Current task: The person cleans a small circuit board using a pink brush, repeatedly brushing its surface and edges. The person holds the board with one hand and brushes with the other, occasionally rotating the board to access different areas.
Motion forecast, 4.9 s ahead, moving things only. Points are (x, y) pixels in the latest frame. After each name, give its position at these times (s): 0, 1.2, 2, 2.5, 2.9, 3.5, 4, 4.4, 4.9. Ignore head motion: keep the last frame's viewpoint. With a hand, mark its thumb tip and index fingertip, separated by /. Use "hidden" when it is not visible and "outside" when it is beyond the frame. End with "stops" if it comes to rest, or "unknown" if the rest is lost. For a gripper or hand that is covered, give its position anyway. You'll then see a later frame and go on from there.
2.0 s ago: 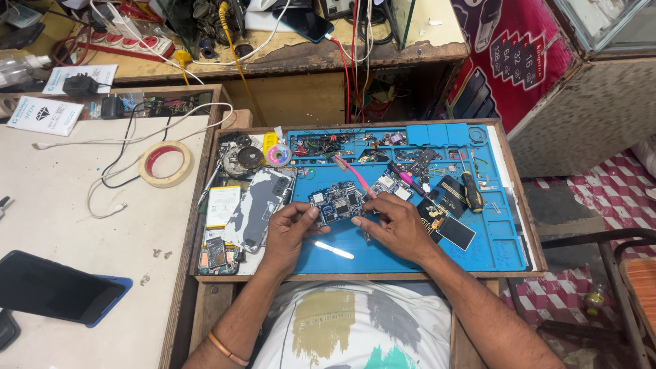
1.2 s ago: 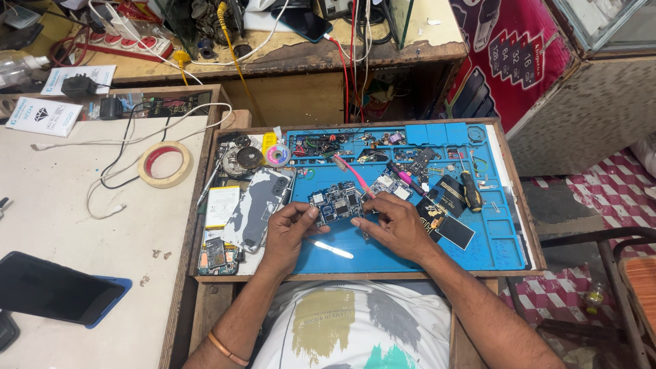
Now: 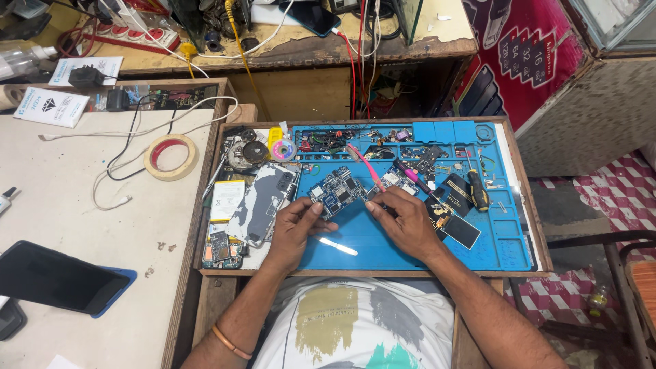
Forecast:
right hand: (369, 208)/(371, 203) (362, 221)/(371, 210) (364, 212)/(369, 205) (361, 210)/(365, 205) (362, 207)/(366, 204) (363, 207)/(368, 204) stops

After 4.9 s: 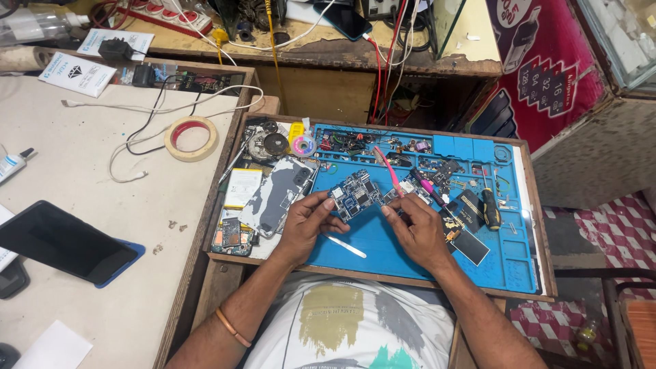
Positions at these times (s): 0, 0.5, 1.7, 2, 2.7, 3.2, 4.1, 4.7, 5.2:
left hand: (330, 202)/(343, 198) (331, 202)/(339, 209) (332, 201)/(339, 210) (333, 202)/(339, 210) (335, 203)/(345, 206) (336, 206)/(341, 212) (335, 206)/(344, 205) stops

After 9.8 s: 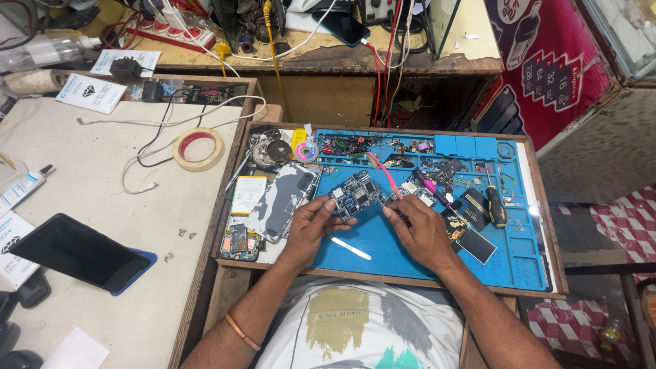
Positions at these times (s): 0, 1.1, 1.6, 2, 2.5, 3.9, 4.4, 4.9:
small blue circuit board: (355, 195) (351, 193) (354, 193) (353, 194) (359, 196) (370, 204) (364, 203) (364, 202)
pink toothbrush: (391, 180) (383, 186) (386, 182) (386, 182) (381, 186) (405, 173) (404, 175) (400, 178)
left hand: (331, 203)/(346, 206) (330, 201)/(337, 207) (337, 205)/(343, 213) (334, 204)/(348, 213) (333, 206)/(340, 215) (365, 233)/(352, 185) (359, 228)/(347, 188) (356, 221)/(345, 187)
right hand: (387, 213)/(390, 208) (379, 222)/(389, 216) (385, 215)/(390, 213) (384, 216)/(389, 214) (385, 218)/(390, 217) (405, 202)/(402, 206) (396, 209)/(399, 201) (397, 209)/(399, 204)

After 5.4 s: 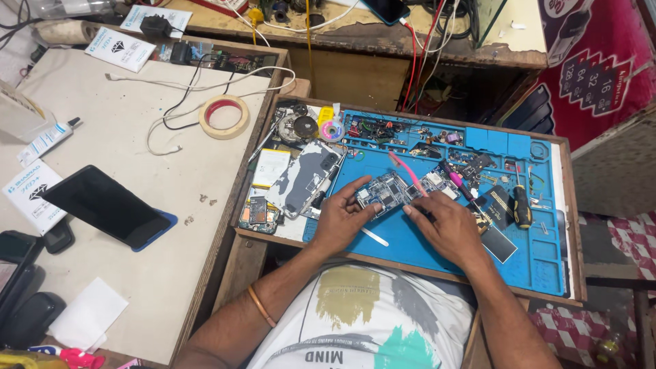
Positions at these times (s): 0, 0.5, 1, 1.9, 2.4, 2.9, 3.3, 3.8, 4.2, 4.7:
pink toothbrush: (413, 178) (614, 183) (578, 205) (563, 184) (549, 166) stops
right hand: (413, 208)/(417, 202) (577, 200)/(591, 203) (574, 222)/(576, 222) (552, 194)/(549, 185) (529, 191)/(536, 180) (530, 192)/(536, 180) (527, 194)/(534, 182) stops

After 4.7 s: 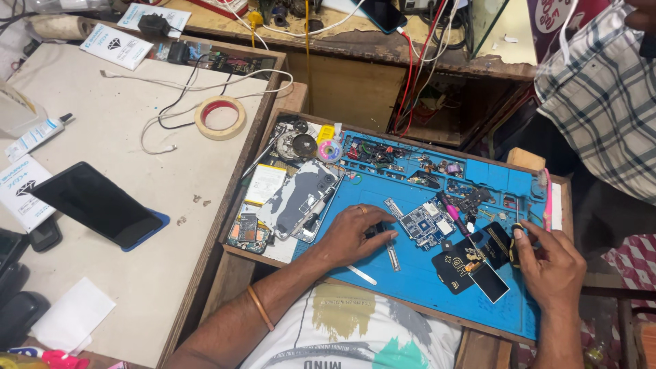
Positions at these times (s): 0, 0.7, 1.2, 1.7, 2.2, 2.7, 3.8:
pink toothbrush: (548, 203) (548, 203) (548, 203) (548, 203) (548, 203) (548, 203) (385, 211)
left hand: (394, 236)/(393, 222) (382, 216)/(377, 198) (266, 87)/(261, 71) (343, 216)/(343, 193) (350, 250)/(349, 212) (366, 256)/(372, 221) (352, 208)/(352, 187)
right hand: (518, 232)/(524, 223) (516, 234)/(521, 225) (512, 233)/(518, 224) (513, 234)/(518, 224) (508, 231)/(514, 222) (510, 230)/(514, 221) (374, 253)/(388, 237)

